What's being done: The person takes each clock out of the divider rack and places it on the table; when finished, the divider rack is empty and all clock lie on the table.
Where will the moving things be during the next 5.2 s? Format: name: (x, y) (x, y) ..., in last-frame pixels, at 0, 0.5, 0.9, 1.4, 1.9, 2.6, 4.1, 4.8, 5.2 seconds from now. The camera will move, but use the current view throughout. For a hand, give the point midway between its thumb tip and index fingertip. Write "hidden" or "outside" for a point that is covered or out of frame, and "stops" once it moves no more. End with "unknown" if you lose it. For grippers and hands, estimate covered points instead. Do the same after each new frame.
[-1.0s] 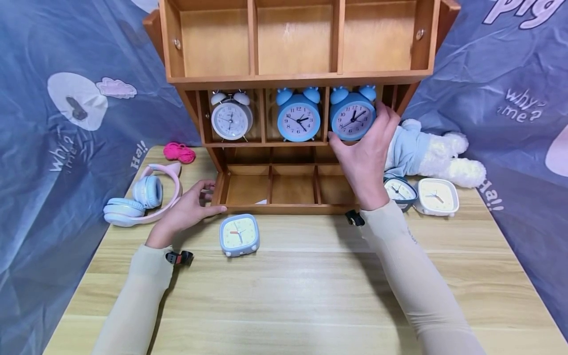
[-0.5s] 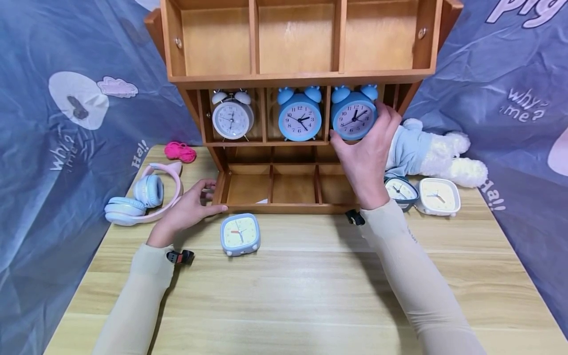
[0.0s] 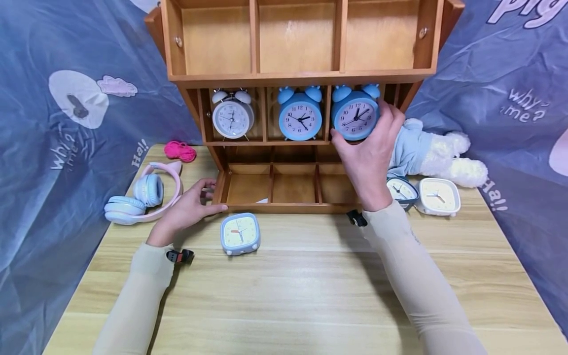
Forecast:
blue twin-bell alarm clock with white face: (356, 117) (361, 116) (361, 118) (358, 126) (349, 139) (331, 161) (292, 220) (287, 234) (287, 238)
right hand: (362, 111) (368, 110) (370, 111) (366, 120) (357, 135) (338, 158) (296, 220) (292, 235) (291, 238)

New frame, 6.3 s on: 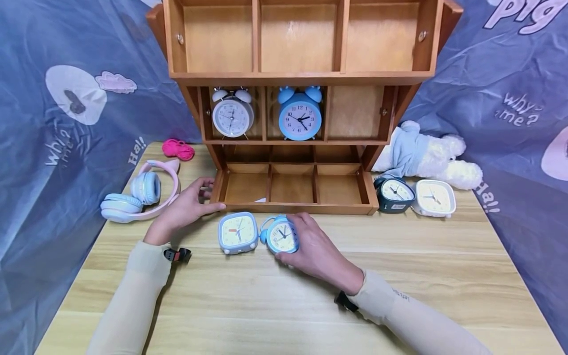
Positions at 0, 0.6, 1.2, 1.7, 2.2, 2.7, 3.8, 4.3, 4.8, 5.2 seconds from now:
right hand: (286, 237) (286, 235) (288, 213) (294, 170) (305, 142) (312, 124) (299, 111) stops

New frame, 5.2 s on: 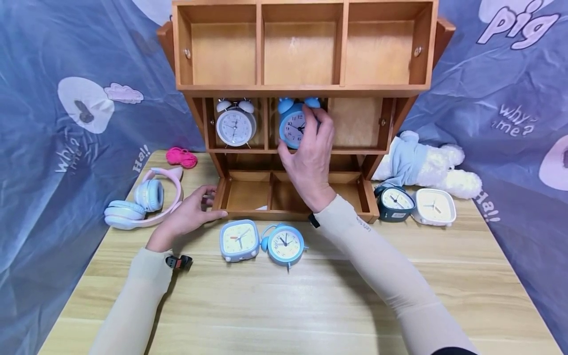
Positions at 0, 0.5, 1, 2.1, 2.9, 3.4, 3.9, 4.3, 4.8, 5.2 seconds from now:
blue twin-bell alarm clock with pinkish face: (300, 128) (301, 128) (298, 128) (300, 143) (300, 176) (307, 195) (314, 208) (324, 218) (332, 231) (334, 239)
right hand: (298, 119) (298, 118) (296, 118) (298, 135) (300, 171) (306, 193) (314, 205) (327, 213) (334, 227) (335, 236)

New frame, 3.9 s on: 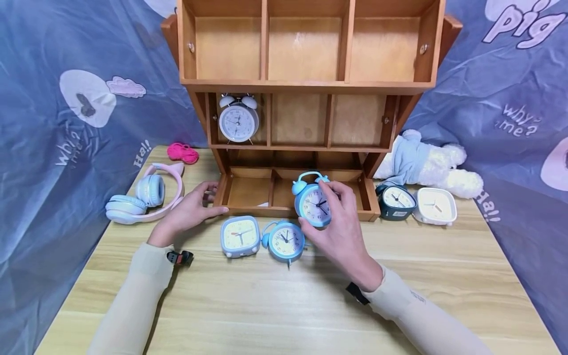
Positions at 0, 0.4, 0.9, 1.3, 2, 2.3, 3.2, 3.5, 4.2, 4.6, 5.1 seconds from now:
blue twin-bell alarm clock with pinkish face: (316, 205) (327, 215) (335, 229) (336, 236) (331, 244) stops
right hand: (316, 202) (329, 211) (336, 225) (337, 234) (331, 241) (330, 241) (331, 241) (332, 240) (335, 229) (331, 220) (318, 207)

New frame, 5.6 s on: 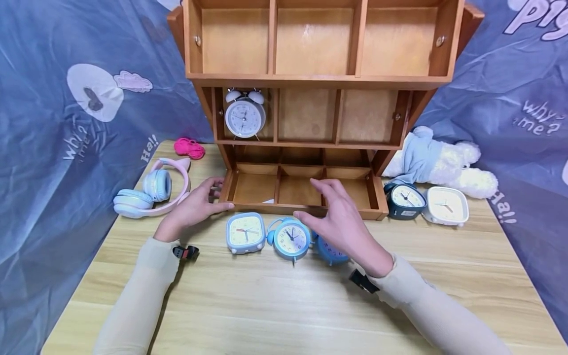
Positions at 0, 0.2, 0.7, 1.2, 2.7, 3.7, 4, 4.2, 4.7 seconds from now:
right hand: (309, 197) (304, 195) (291, 182) (270, 159) (244, 114) (241, 111) stops

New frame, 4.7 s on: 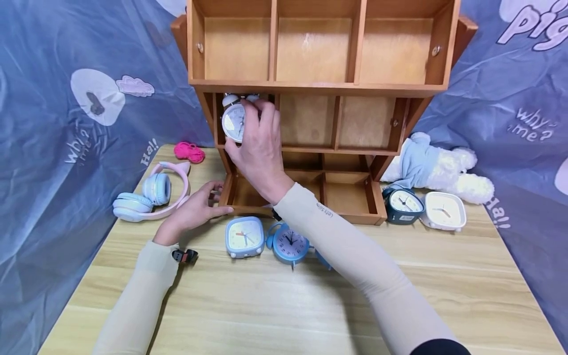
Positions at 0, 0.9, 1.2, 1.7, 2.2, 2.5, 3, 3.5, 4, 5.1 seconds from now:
white twin-bell alarm clock: (240, 122) (245, 130) (246, 135) (252, 146) (267, 152) (274, 158) (282, 166) (290, 173) (303, 185) (331, 212)
right hand: (238, 116) (244, 124) (244, 128) (251, 141) (265, 148) (273, 154) (282, 164) (291, 172) (304, 184) (335, 212)

